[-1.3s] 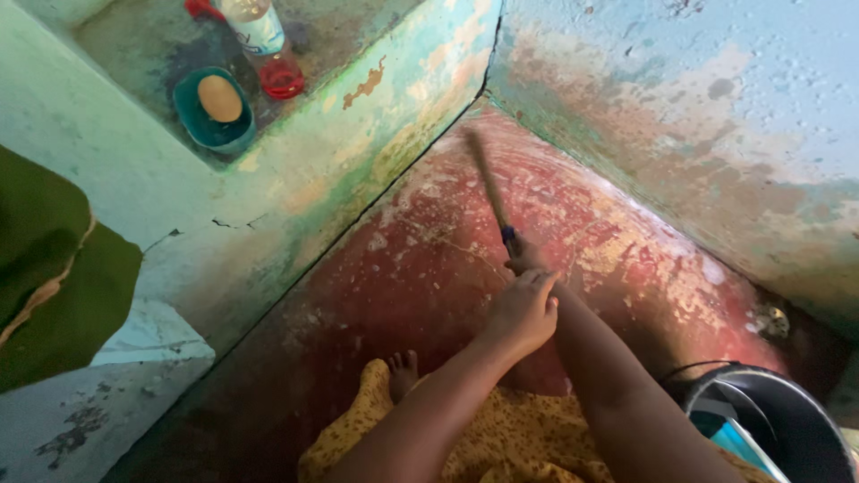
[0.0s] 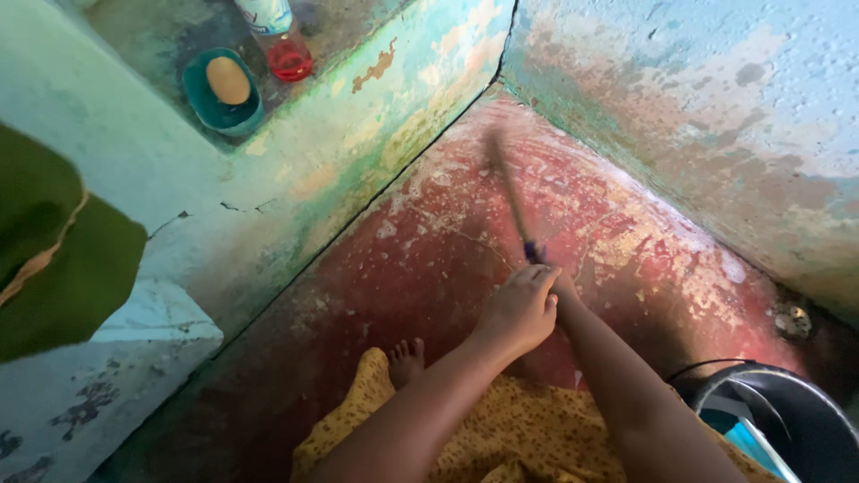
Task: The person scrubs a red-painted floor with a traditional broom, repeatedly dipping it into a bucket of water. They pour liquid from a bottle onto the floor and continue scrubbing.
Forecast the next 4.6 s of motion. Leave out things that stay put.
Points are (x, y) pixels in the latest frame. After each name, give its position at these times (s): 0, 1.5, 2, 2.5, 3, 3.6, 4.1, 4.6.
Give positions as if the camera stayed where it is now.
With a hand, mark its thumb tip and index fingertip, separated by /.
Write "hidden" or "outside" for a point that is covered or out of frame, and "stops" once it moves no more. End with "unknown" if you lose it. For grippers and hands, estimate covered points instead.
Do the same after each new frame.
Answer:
stick broom with a blue band: (519, 221) (523, 314) (486, 307) (497, 276) (530, 223) (552, 248) (588, 316) (566, 307)
left hand: (555, 294)/(555, 264) (499, 295)/(504, 265) (473, 312)/(477, 281) (471, 309)/(474, 275) (490, 316)/(494, 281) (496, 320)/(500, 285) (504, 325)/(511, 292) (493, 340)/(500, 310)
right hand: (546, 261)/(543, 244) (571, 379)/(560, 343) (542, 352)/(515, 327) (562, 316)/(531, 291) (554, 279)/(553, 249) (535, 294)/(558, 271) (568, 377)/(578, 339) (576, 379)/(576, 338)

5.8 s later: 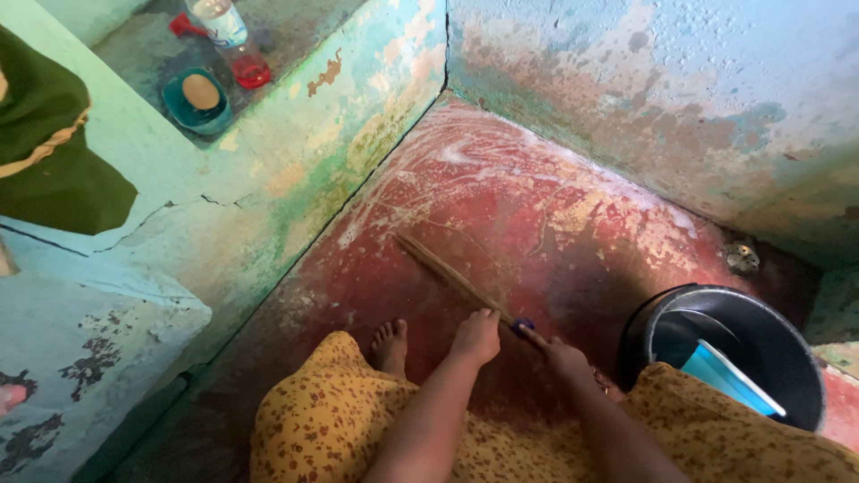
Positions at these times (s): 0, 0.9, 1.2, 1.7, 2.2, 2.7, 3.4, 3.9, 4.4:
stick broom with a blue band: (486, 301) (530, 264) (505, 255) (431, 182) (539, 256) (552, 280) (501, 318) (484, 294) (457, 274)
left hand: (490, 334)/(494, 314) (485, 334)/(486, 313) (477, 324)/(478, 308) (416, 308)/(411, 294) (459, 301)/(455, 291) (488, 299)/(475, 286) (492, 347)/(479, 327) (476, 332)/(461, 313) (454, 322)/(440, 307)
right hand: (543, 365)/(524, 329) (528, 323)/(536, 286) (495, 298)/(516, 280) (434, 228)/(444, 200) (509, 299)/(542, 271) (556, 338)/(559, 295) (520, 357)/(518, 333) (504, 340)/(493, 312) (482, 330)/(470, 292)

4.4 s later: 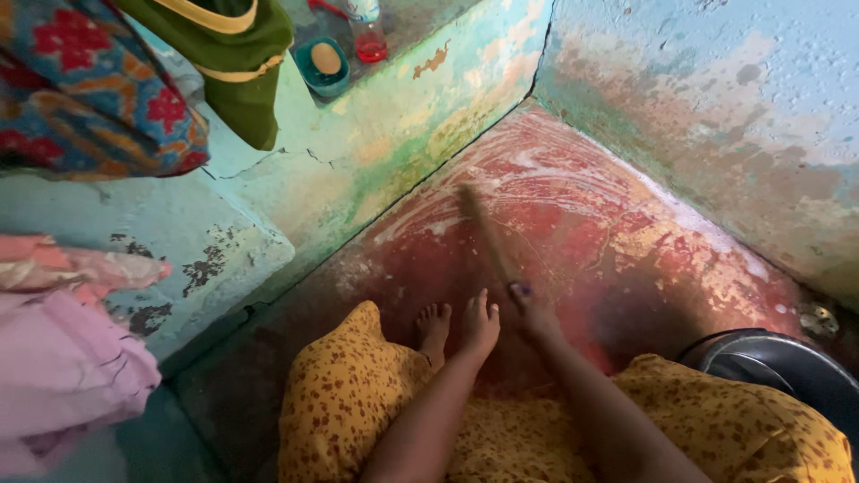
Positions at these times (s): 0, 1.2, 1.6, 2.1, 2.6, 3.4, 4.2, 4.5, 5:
stick broom with a blue band: (505, 264) (533, 307) (606, 303) (580, 284) (552, 273) (599, 293) (645, 316) (646, 322) (556, 289)
left hand: (495, 305)/(484, 289) (548, 306)/(535, 287) (549, 307)/(537, 288) (559, 309)/(541, 305) (518, 324)/(507, 304) (541, 308)/(533, 299) (589, 331)/(588, 321) (581, 338)/(579, 329) (501, 329)/(496, 316)
right hand: (519, 320)/(514, 283) (579, 370)/(562, 335) (601, 365)/(610, 329) (551, 323)/(586, 300) (650, 298)/(641, 270) (649, 325)/(650, 296) (651, 313)/(649, 284) (650, 310)/(652, 281) (631, 304)/(633, 278)

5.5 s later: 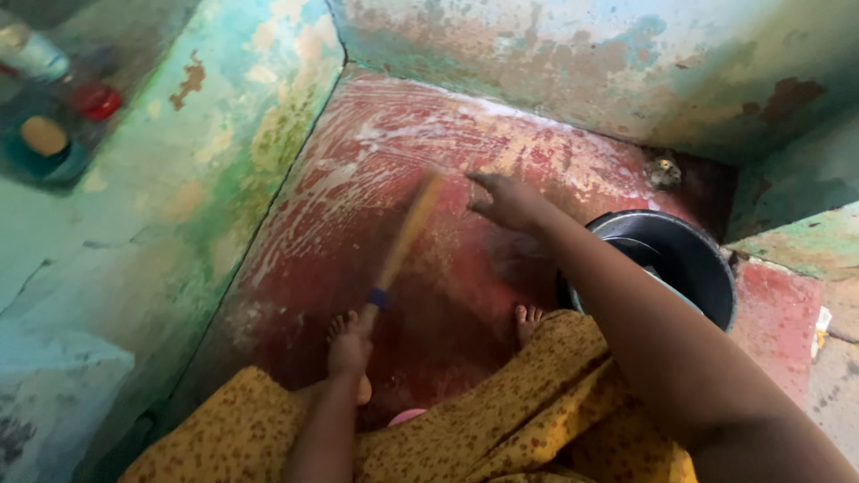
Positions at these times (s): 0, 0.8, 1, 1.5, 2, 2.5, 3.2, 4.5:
stick broom with a blue band: (393, 264) (395, 286) (426, 283) (433, 268) (429, 289) (401, 299) (438, 268) (323, 280)
left hand: (368, 341)/(350, 322) (367, 348)/(362, 337) (399, 351)/(387, 339) (405, 333)/(396, 322) (385, 356)/(382, 346) (348, 368)/(332, 340) (400, 327)/(398, 322) (307, 359)/(295, 349)
right hand: (473, 208)/(470, 174) (484, 188)/(484, 153) (474, 194)/(474, 158) (477, 194)/(475, 160) (459, 195)/(457, 160) (445, 196)/(442, 160) (477, 192)/(476, 156) (459, 197)/(456, 159)

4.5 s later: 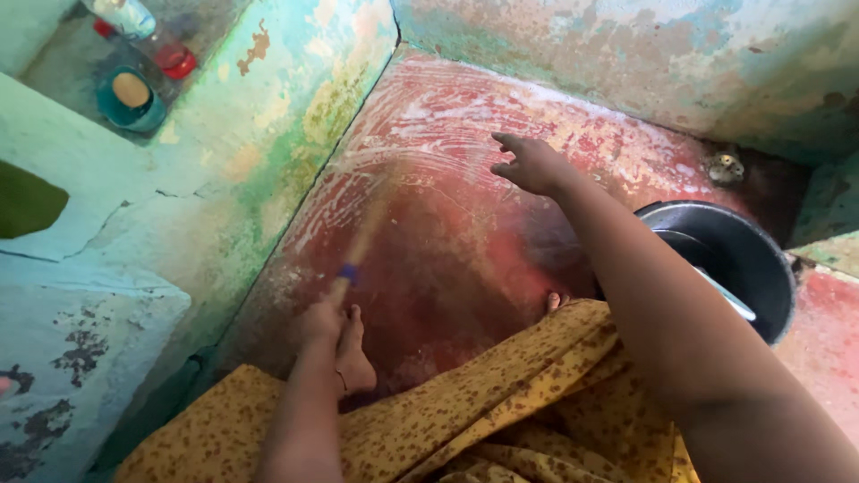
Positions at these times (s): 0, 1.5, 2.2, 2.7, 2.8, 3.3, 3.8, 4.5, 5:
stick broom with a blue band: (360, 247) (447, 256) (439, 235) (497, 247) (471, 226) (455, 266) (418, 230) (512, 220) (458, 219)
left hand: (337, 317)/(327, 307) (395, 314)/(391, 306) (400, 299)/(390, 285) (447, 295)/(444, 288) (435, 281)/(429, 271) (408, 328)/(404, 320) (432, 289)/(428, 291) (461, 249)/(456, 245) (450, 254)/(443, 249)
right hand: (496, 172)/(497, 135) (507, 178)/(512, 142) (504, 192)/(505, 160) (492, 208)/(491, 174) (492, 207)/(490, 174) (490, 202)/(490, 169) (469, 226)/(472, 199) (495, 253)/(506, 242) (490, 261)/(478, 233)

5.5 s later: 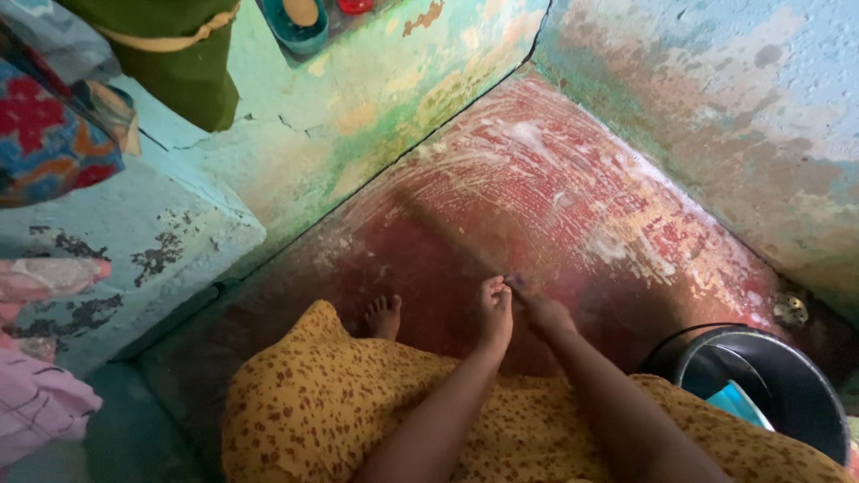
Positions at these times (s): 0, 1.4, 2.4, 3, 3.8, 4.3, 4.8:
stick broom with a blue band: (483, 260) (513, 297) (539, 280) (490, 269) (500, 255) (519, 224) (520, 188)
left hand: (505, 290)/(502, 281) (517, 291)/(515, 286) (495, 291)/(492, 289) (458, 291)/(456, 289) (466, 285)/(467, 280) (476, 281)/(478, 278) (477, 289)/(480, 287)
right hand: (527, 316)/(519, 289) (584, 344)/(555, 317) (570, 337)/(562, 327) (537, 307)/(524, 294) (550, 296)/(539, 270) (537, 276)/(540, 246) (521, 240)/(536, 224)

